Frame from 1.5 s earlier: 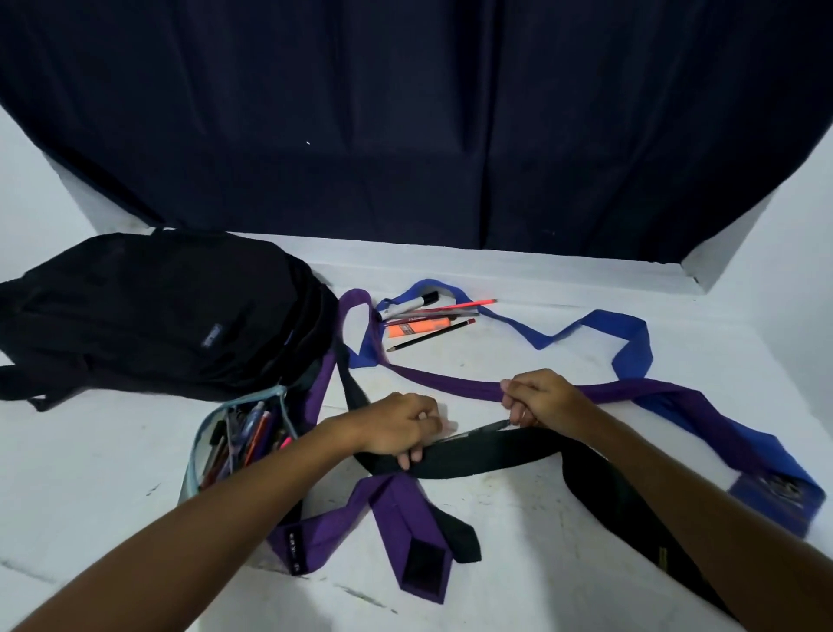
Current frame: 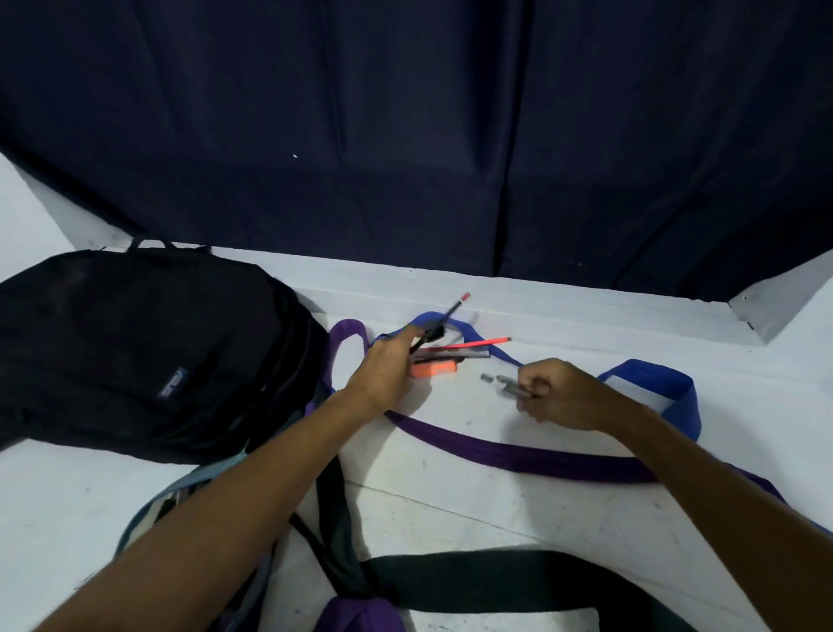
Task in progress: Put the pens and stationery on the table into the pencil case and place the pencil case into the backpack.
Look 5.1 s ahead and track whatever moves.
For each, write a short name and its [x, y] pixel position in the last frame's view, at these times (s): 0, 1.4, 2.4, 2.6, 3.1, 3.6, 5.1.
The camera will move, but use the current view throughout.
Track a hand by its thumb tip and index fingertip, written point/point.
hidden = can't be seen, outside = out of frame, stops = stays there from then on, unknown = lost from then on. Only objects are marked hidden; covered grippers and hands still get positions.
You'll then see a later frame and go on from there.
mesh pencil case with blue zipper: [176, 506] [176, 506] [176, 506] [176, 506] [176, 506] [203, 563] [190, 575]
gray pen: [510, 386] [514, 335] [478, 375] [471, 371] [390, 375] [290, 459] [203, 535]
black pencil with red end: [440, 322] [404, 309] [420, 396] [430, 385] [342, 393] [250, 521] hidden
white marker with black cap: [427, 336] [413, 329] [430, 400] [426, 376] [333, 389] [256, 565] [154, 579]
orange highlighter: [433, 369] [498, 356] [454, 396] [444, 400] [343, 410] [254, 519] [136, 564]
left hand: [411, 362]/[422, 336] [397, 344]/[404, 360] [417, 408]/[422, 438] [423, 408]/[420, 416] [239, 384]/[306, 394] [167, 517]/[178, 489] outside/[165, 489]
right hand: [527, 407]/[535, 407] [491, 352]/[488, 354] [431, 367]/[425, 371] [403, 387]/[408, 379] [315, 385]/[323, 358] [227, 514]/[227, 495] [204, 540]/[183, 526]

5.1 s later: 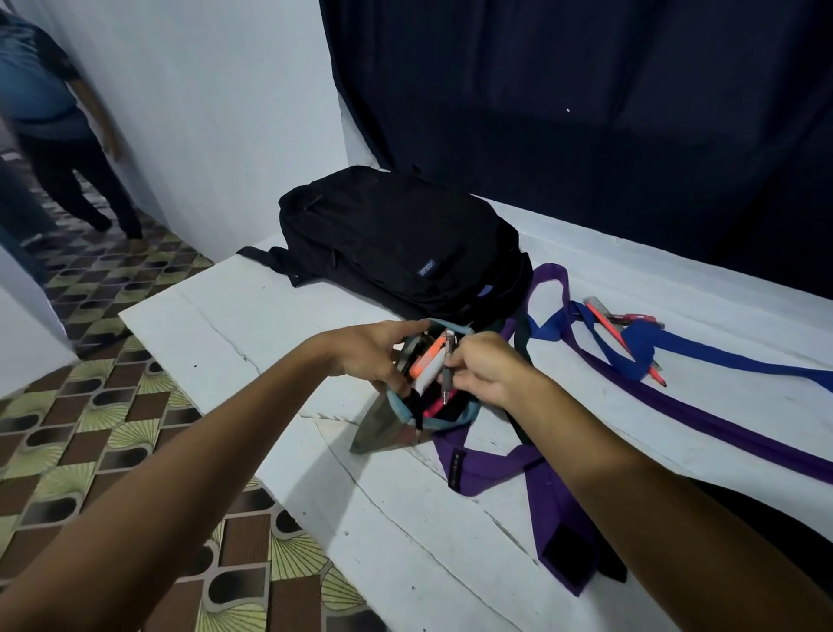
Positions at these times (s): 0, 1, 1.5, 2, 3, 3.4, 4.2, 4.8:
mesh pencil case with blue zipper: [419, 394] [414, 395] [417, 394] [416, 392] [424, 393] [439, 407] stops
gray pen: [448, 365] [435, 373] [448, 398] [448, 409] hidden hidden hidden hidden
neon red pencil: [625, 343] [625, 343] [625, 343] [625, 343] [625, 343] [625, 343] [608, 315] [732, 253]
clear plastic ruler: [603, 311] [603, 311] [603, 311] [603, 311] [603, 311] [603, 311] [594, 312] [614, 269]
left hand: [402, 397]/[432, 326] [404, 395]/[435, 329] [402, 394]/[433, 327] [405, 394]/[433, 328] [415, 378]/[441, 334] [523, 329]/[532, 318] [576, 308]/[596, 307] [620, 228]/[633, 222]
right hand: [448, 368]/[437, 354] [430, 365]/[438, 367] [442, 353]/[436, 357] [446, 388]/[445, 393] [468, 359]/[447, 345] [556, 350]/[544, 347] [623, 321]/[625, 321] [745, 247]/[740, 242]

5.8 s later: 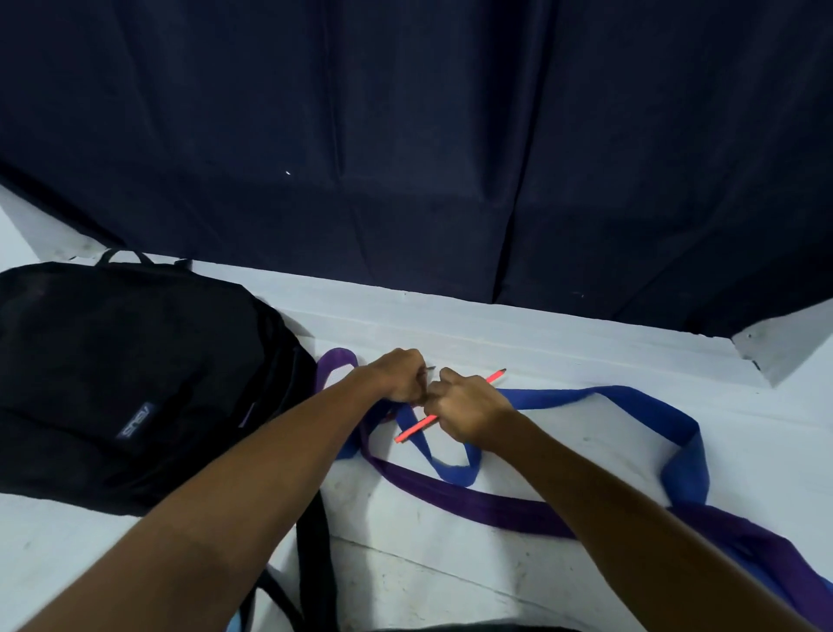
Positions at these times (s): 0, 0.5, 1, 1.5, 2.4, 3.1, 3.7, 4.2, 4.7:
mesh pencil case with blue zipper: [238, 620] [238, 620] [238, 620] [238, 620] [238, 620] [187, 597] [170, 611] [187, 594] [181, 599]
neon red pencil: [450, 405] [449, 401] [471, 363] [471, 328] [444, 391] [260, 571] outside [170, 606] outside
clear plastic ruler: hidden hidden hidden [385, 395] [394, 411] [214, 612] outside outside hidden
dark red pen: hidden hidden hidden [454, 333] [427, 457] outside outside hidden hidden
pink pen with white tip: hidden [436, 314] [403, 295] [442, 295] [416, 421] [217, 609] outside outside hidden
left hand: [415, 395]/[414, 392] [412, 330]/[416, 334] [380, 317]/[388, 321] [414, 321]/[430, 328] [355, 379]/[417, 423] [114, 599]/[126, 555] outside/[101, 600] outside/[106, 606] outside/[97, 603]
right hand: [438, 406]/[428, 403] [433, 409]/[412, 397] [449, 360]/[443, 343] [428, 296]/[433, 314] [407, 369]/[393, 370] [213, 603]/[199, 583] outside [153, 599]/[127, 587] [131, 617]/[126, 591]

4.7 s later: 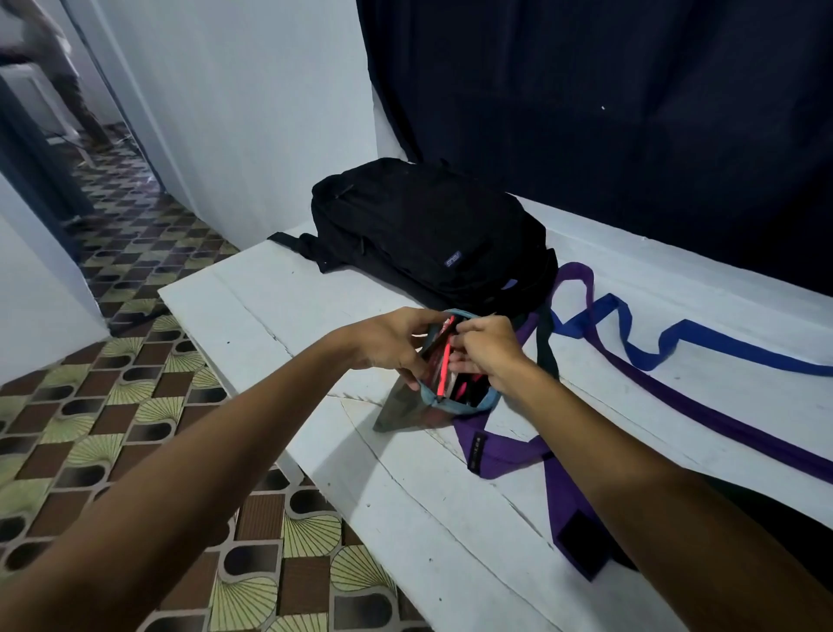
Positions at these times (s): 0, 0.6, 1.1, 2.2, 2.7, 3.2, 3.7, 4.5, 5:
mesh pencil case with blue zipper: [440, 378] [440, 379] [445, 375] [405, 354] [410, 365] [413, 366] [414, 370] [439, 362] [442, 361]
left hand: [422, 383]/[453, 327] [419, 387]/[452, 326] [431, 373]/[447, 335] [324, 326]/[331, 326] [477, 340]/[476, 326] [468, 341]/[463, 329] [440, 372]/[432, 342] [363, 360]/[354, 338] [387, 363]/[363, 338]
right hand: [458, 346]/[453, 336] [437, 368]/[447, 357] [488, 333]/[480, 330] [475, 339]/[470, 326] [472, 342]/[471, 328] [472, 341]/[471, 329] [483, 337]/[480, 329] [509, 313]/[518, 309] [487, 353]/[511, 328]

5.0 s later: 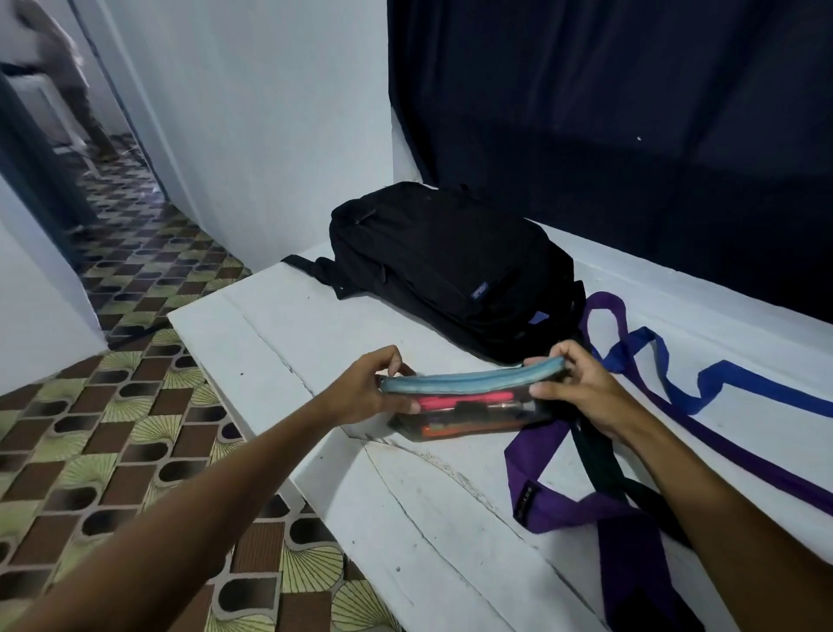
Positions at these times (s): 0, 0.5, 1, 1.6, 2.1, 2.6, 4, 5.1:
mesh pencil case with blue zipper: [471, 401] [421, 355] [367, 321] [414, 273] [407, 275] [411, 271] [392, 240] [391, 200]
left hand: [415, 404]/[390, 377] [371, 308]/[372, 305] [374, 247]/[361, 249] [389, 253]/[410, 236] [410, 231]/[410, 232] [407, 237]/[420, 230] [403, 180]/[397, 184] [389, 133]/[378, 137]
right hand: [526, 399]/[548, 371] [460, 358]/[464, 326] [356, 329]/[364, 275] [416, 269]/[412, 248] [406, 269]/[404, 255] [405, 266]/[398, 252] [375, 216]/[412, 216] [382, 184]/[394, 180]

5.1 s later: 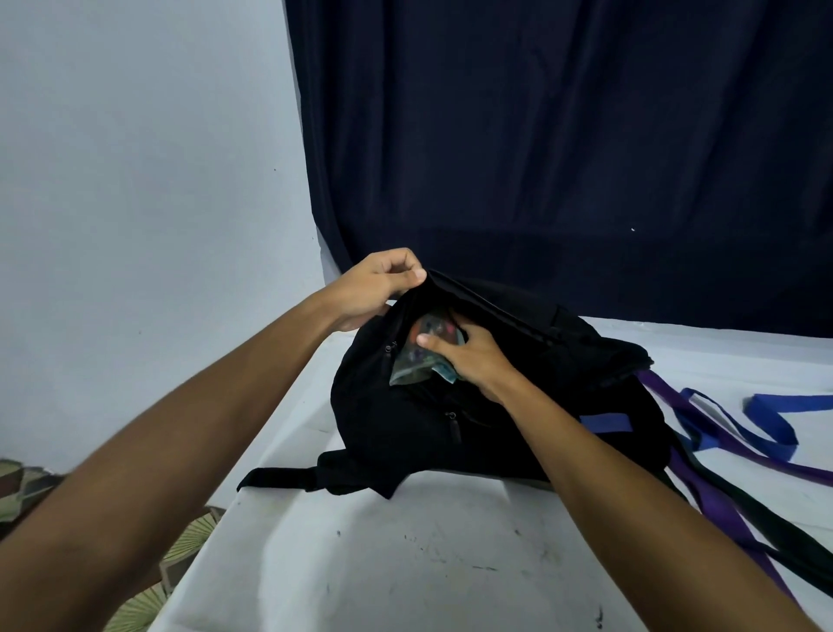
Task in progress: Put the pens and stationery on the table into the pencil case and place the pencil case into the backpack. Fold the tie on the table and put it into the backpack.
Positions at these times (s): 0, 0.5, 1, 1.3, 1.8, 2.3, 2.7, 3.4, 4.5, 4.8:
mesh pencil case with blue zipper: [427, 352] [422, 343] [419, 336] [413, 334] [409, 343] [410, 366] [410, 366] [410, 366] [410, 366] hidden
black backpack: [488, 384] [490, 380] [495, 375] [495, 374] [496, 377] [484, 390] [422, 382] stops
purple tie: [729, 444] [729, 444] [729, 444] [729, 444] [729, 444] [729, 444] [729, 444] [729, 444] [759, 484] [782, 519]
left hand: [424, 275]/[418, 286] [423, 273]/[416, 281] [403, 269]/[397, 279] [400, 270]/[393, 278] [385, 276]/[376, 282] [446, 316]/[444, 315] [740, 440]/[753, 431] outside/[789, 505] outside outside
right hand: [418, 338]/[426, 326] [415, 315]/[430, 316] [397, 338]/[414, 324] [390, 336]/[409, 318] [394, 335]/[412, 317] [467, 448]/[454, 430] outside outside outside outside

